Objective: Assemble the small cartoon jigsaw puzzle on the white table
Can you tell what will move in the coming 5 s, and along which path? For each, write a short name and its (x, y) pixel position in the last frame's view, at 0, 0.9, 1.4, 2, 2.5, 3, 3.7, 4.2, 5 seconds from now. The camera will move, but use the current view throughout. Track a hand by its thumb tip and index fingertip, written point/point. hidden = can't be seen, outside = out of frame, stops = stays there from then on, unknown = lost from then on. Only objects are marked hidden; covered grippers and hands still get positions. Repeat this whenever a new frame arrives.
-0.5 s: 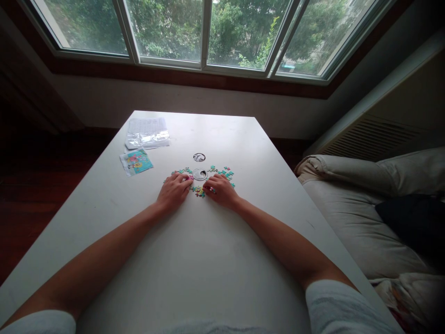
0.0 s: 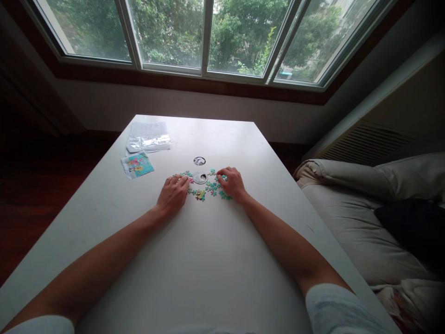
small yellowish jigsaw piece: (218, 177) (218, 176) (209, 187) (199, 195) (200, 196) (201, 197) stops
left hand: (187, 189)/(194, 180) (196, 196)/(201, 193) (196, 195)/(202, 194) (194, 193)/(198, 192) (194, 193)/(198, 193) (194, 193)/(198, 192) (194, 193)/(199, 192) (194, 193)/(199, 192) (174, 181)/(178, 181)
right hand: (218, 176)/(218, 176) (218, 176)/(218, 176) (210, 187)/(208, 187) (202, 200)/(200, 199) (203, 201)/(200, 199) (201, 202)/(201, 199) (203, 194)/(204, 196) (207, 194)/(201, 195) (208, 191)/(205, 191)

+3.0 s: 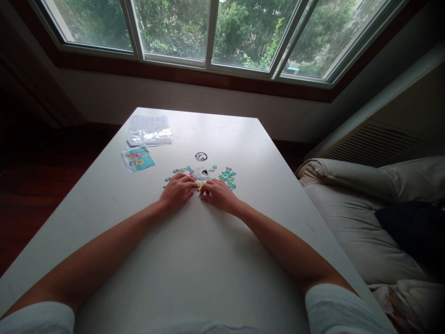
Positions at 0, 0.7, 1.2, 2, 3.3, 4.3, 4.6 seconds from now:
left hand: (195, 188)/(199, 188) (195, 188)/(200, 188) (195, 188)/(200, 188) (175, 176)/(179, 175) (177, 182)/(184, 179) (172, 180)/(176, 180) (171, 182)/(172, 181)
right hand: (202, 198)/(202, 194) (204, 190)/(204, 192) (208, 190)/(202, 191) (210, 187)/(206, 186) (204, 190)/(205, 190) stops

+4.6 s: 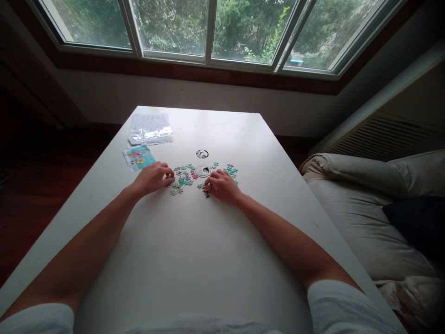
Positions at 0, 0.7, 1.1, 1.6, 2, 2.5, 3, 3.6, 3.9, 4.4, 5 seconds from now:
partly assembled cartoon puzzle section: (205, 189) (204, 188) (199, 189) (196, 191) stops
small multicolored jigsaw piece: (172, 177) (175, 176) (188, 183) (192, 187) (193, 190) (193, 190) (194, 190) (193, 190) (194, 191) hidden hidden
left hand: (172, 179)/(173, 179) (173, 179)/(177, 179) (188, 182)/(189, 182) (192, 188)/(193, 189) (194, 191)/(192, 190) (194, 192)/(195, 190) (194, 192)/(196, 192) (192, 192)/(194, 193) (194, 193)/(193, 196) (167, 168)/(171, 167) (181, 182)/(181, 180)

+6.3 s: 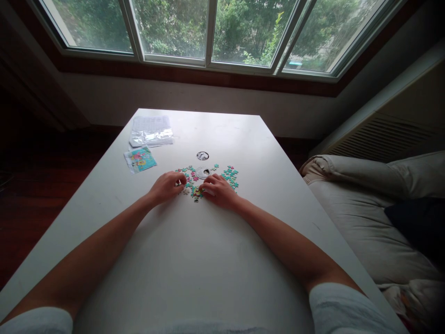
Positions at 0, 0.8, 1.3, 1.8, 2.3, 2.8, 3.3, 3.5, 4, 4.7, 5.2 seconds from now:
small teal jigsaw piece: (185, 184) (188, 182) (198, 185) (205, 185) (204, 190) stops
left hand: (182, 186)/(185, 186) (187, 184)/(188, 186) (197, 185)/(198, 186) (199, 195)/(200, 198) (198, 197)/(200, 199) (199, 198)/(200, 198) (180, 177)/(183, 173) (177, 176)/(181, 174) (178, 176)/(180, 176) (175, 179)/(178, 178) (174, 182)/(175, 180)
right hand: (203, 193)/(199, 190) (208, 182)/(205, 184) (200, 188)/(201, 187) (206, 183)/(206, 184) (208, 190)/(205, 190) stops

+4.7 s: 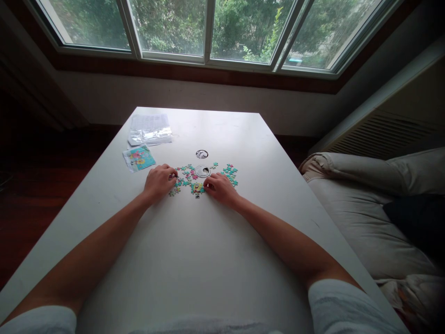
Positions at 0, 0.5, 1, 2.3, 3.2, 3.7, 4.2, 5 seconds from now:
small patterned jigsaw piece: (176, 177) (175, 180) (190, 186) (195, 195) (192, 197) hidden hidden hidden
left hand: (174, 177)/(177, 177) (173, 181)/(174, 179) (191, 188)/(190, 188) (194, 195)/(193, 198) (177, 174)/(181, 170) (174, 175)/(176, 173) (173, 176)/(173, 176) (174, 180)/(175, 178)

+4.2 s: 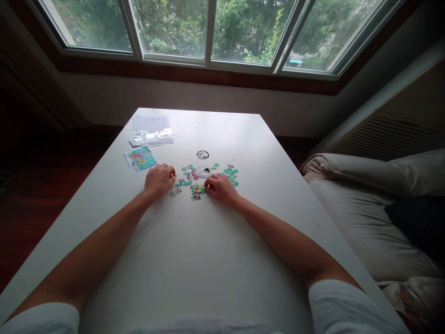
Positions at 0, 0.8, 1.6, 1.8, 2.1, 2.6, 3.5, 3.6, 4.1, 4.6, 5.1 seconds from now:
small turquoise patterned jigsaw piece: (174, 174) (177, 179) (188, 180) (189, 180) (188, 181) (188, 180) (189, 181) (189, 181) (191, 185) (190, 187) (192, 189)
left hand: (175, 176)/(175, 176) (176, 179)/(176, 178) (188, 181)/(188, 181) (188, 182)/(191, 179) (188, 182)/(190, 182) (188, 180)/(192, 179) (188, 183)/(189, 181) (188, 183)/(189, 182) (190, 185)/(191, 185) (190, 186)/(191, 188) (191, 190)/(192, 190)
right hand: (206, 188)/(206, 189) (206, 188)/(206, 189) (205, 187)/(206, 188) (203, 188)/(204, 189) (203, 189)/(204, 190) (202, 190)/(204, 190) (202, 190)/(204, 191) (202, 190)/(204, 191) (203, 190)/(204, 191) (202, 191)/(203, 190) (199, 195)/(200, 191)

